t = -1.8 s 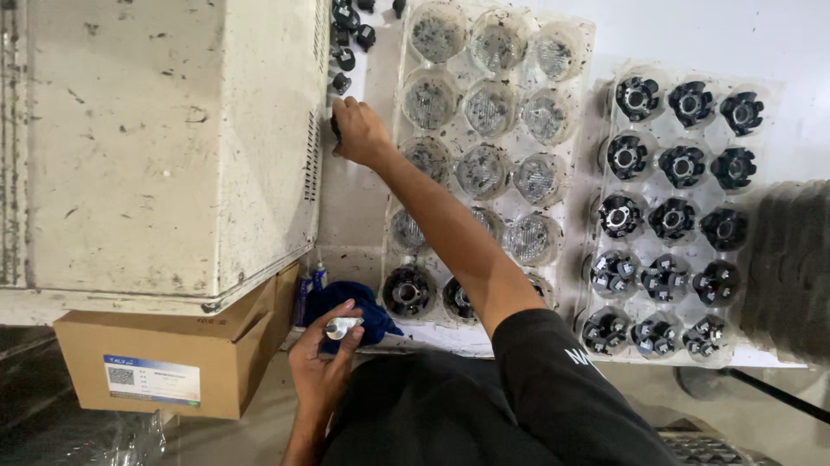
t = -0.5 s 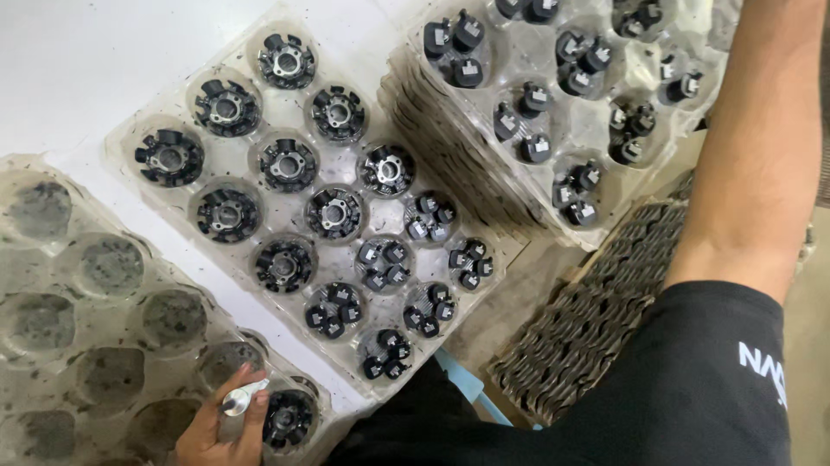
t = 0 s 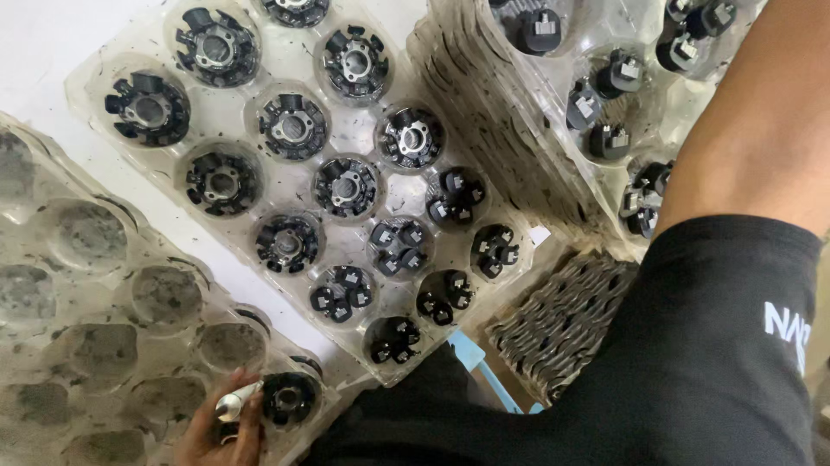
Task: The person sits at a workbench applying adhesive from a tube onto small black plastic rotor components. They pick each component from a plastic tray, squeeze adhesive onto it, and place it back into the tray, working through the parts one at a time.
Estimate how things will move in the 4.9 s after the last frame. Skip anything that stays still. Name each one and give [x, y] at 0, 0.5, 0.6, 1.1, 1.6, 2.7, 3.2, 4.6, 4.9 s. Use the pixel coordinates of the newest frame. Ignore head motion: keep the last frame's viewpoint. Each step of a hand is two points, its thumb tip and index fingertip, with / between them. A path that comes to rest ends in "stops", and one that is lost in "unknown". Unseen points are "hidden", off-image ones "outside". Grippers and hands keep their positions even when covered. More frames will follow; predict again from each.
white adhesive tube with black nozzle: [236, 403] outside outside outside outside outside outside outside outside
left hand: [254, 399]/[240, 376] outside outside outside outside outside outside [202, 450]/[183, 436] outside

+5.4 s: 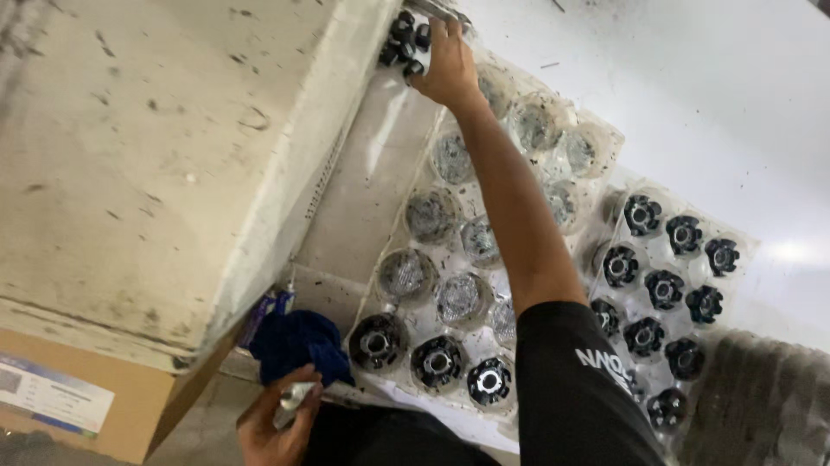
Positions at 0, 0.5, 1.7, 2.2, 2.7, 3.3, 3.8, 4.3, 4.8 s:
white adhesive tube with black nozzle: [293, 399] [276, 396] [428, 310] [542, 346] [510, 365] [323, 384] [316, 364] [310, 346] [302, 355]
handful of small black components: [405, 49] hidden outside hidden hidden hidden hidden hidden hidden
left hand: [311, 394]/[307, 380] [300, 387]/[293, 377] [449, 312]/[449, 299] [550, 357]/[548, 345] [524, 370]/[520, 354] [338, 378]/[334, 361] [323, 369]/[318, 344] [331, 342]/[322, 326] [324, 349]/[316, 331]
right hand: [408, 79]/[432, 19] [397, 64]/[407, 40] outside unknown

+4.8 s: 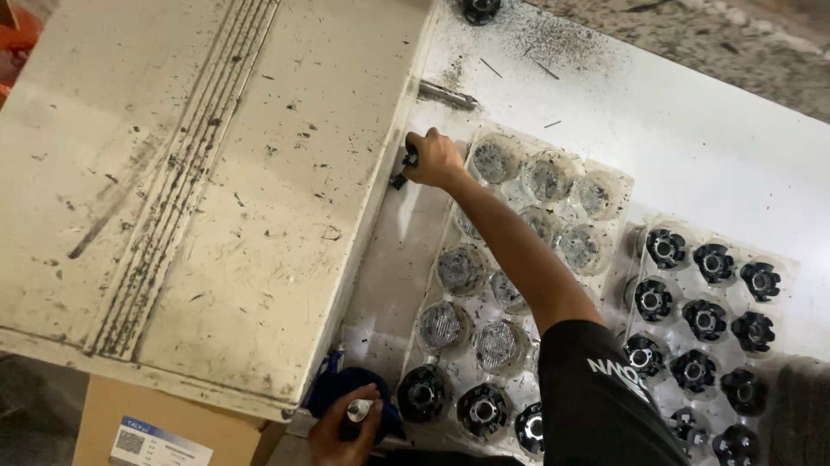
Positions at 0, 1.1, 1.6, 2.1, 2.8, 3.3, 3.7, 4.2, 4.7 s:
white adhesive tube with black nozzle: [358, 410] [511, 370] [539, 370] [549, 408] outside outside outside outside outside
handful of small black components: [411, 154] outside hidden hidden hidden hidden hidden hidden hidden
small black rotor component: [398, 181] hidden hidden hidden [395, 184] [420, 289] [446, 400] outside outside
left hand: [377, 403]/[369, 386] [528, 369]/[528, 356] [550, 369]/[554, 356] [556, 412]/[561, 395] outside/[366, 449] outside/[356, 448] outside outside outside
right hand: [409, 171]/[411, 145] outside unknown

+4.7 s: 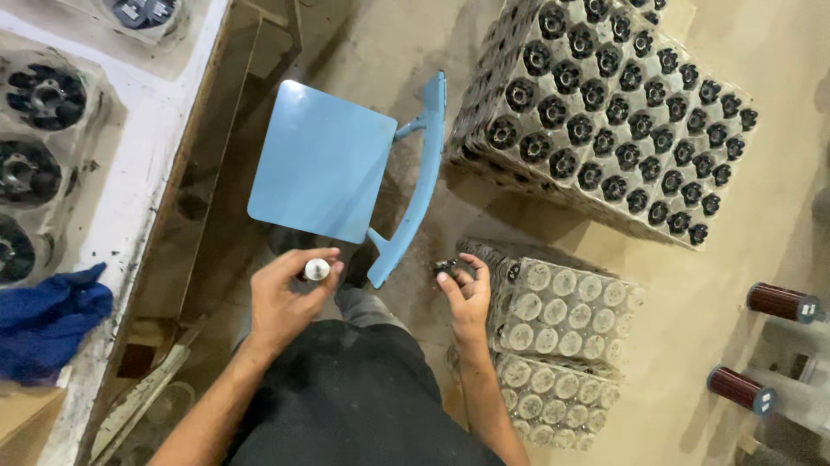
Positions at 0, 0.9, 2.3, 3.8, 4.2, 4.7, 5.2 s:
white adhesive tube with black nozzle: [316, 269] [418, 212] outside outside outside outside outside
small black rotor component: [453, 269] [567, 205] outside outside outside outside outside
left hand: [338, 268]/[332, 251] [433, 207]/[424, 200] outside outside outside outside outside
right hand: [441, 276]/[460, 254] [568, 220]/[579, 190] outside outside outside outside outside

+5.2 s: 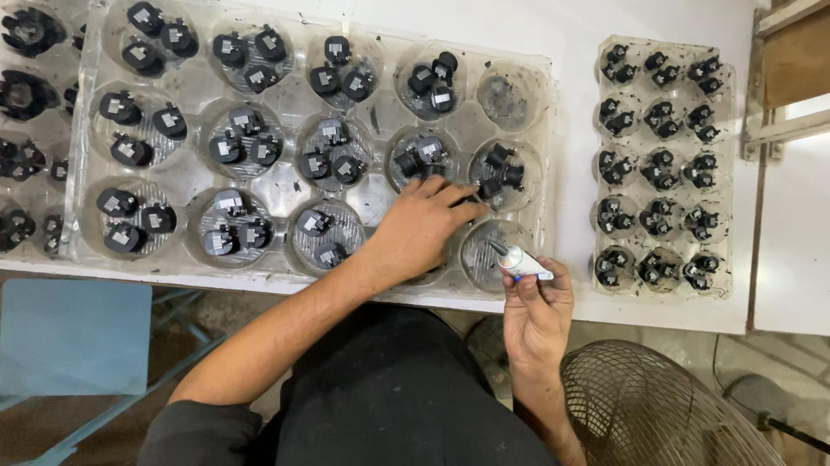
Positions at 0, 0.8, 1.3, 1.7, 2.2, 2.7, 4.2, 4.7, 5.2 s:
white adhesive tube with black nozzle: [521, 263] [513, 324] [507, 321] [506, 322] [507, 323] [508, 323] [504, 325] [544, 303] [525, 290]
small black rotor component: [452, 228] [427, 278] [419, 281] [422, 279] [420, 275] [421, 274] [430, 303] [305, 234] [345, 235]
left hand: [441, 241]/[482, 205] [428, 293]/[425, 249] [421, 297]/[419, 251] [427, 298]/[424, 251] [429, 296]/[422, 246] [429, 295]/[422, 248] [418, 317]/[442, 284] [317, 251]/[289, 219] [355, 247]/[334, 229]
right hand: [531, 279]/[541, 261] [518, 328]/[555, 333] [515, 323]/[545, 328] [515, 322]/[536, 331] [515, 328]/[538, 335] [521, 339]/[541, 339] [516, 326]/[531, 335] [552, 317]/[580, 319] [535, 303]/[560, 301]

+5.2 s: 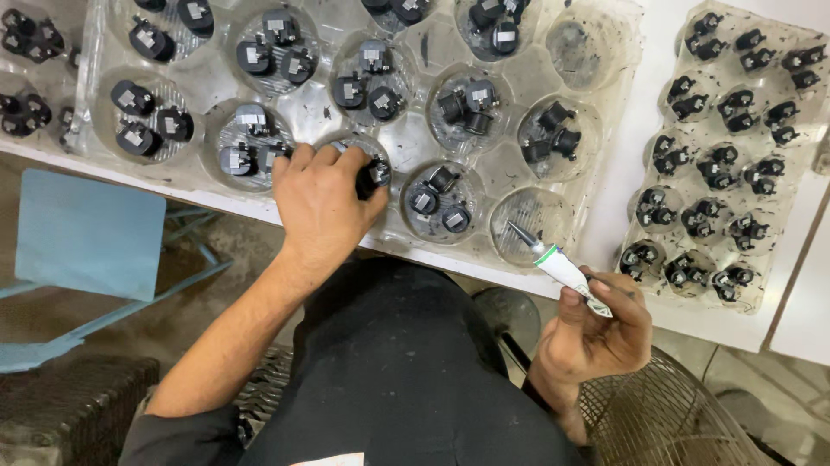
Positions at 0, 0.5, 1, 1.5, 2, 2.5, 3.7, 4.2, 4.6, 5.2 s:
white adhesive tube with black nozzle: [562, 268] [573, 269] [587, 251] [565, 286] [540, 315] [531, 310] [566, 308] [541, 302] [537, 300] [582, 291]
small black rotor component: [423, 201] [425, 198] [404, 212] [438, 228] [459, 252] [461, 250] [475, 258] [478, 264] [474, 259] [433, 205]
left hand: [380, 190]/[361, 166] [417, 222]/[406, 193] [414, 224]/[399, 194] [452, 258]/[455, 214] [454, 264]/[468, 219] [452, 269]/[471, 218] [469, 278]/[487, 233] [468, 280]/[489, 239] [460, 273]/[485, 237] [435, 223]/[433, 184]
right hand: [571, 284]/[599, 287] [590, 282]/[610, 271] [598, 272]/[608, 246] [567, 297]/[602, 299] [545, 328]/[567, 337] [529, 333]/[559, 329] [554, 328]/[594, 323] [549, 310]/[573, 323] [545, 306]/[563, 319] [582, 297]/[614, 307]

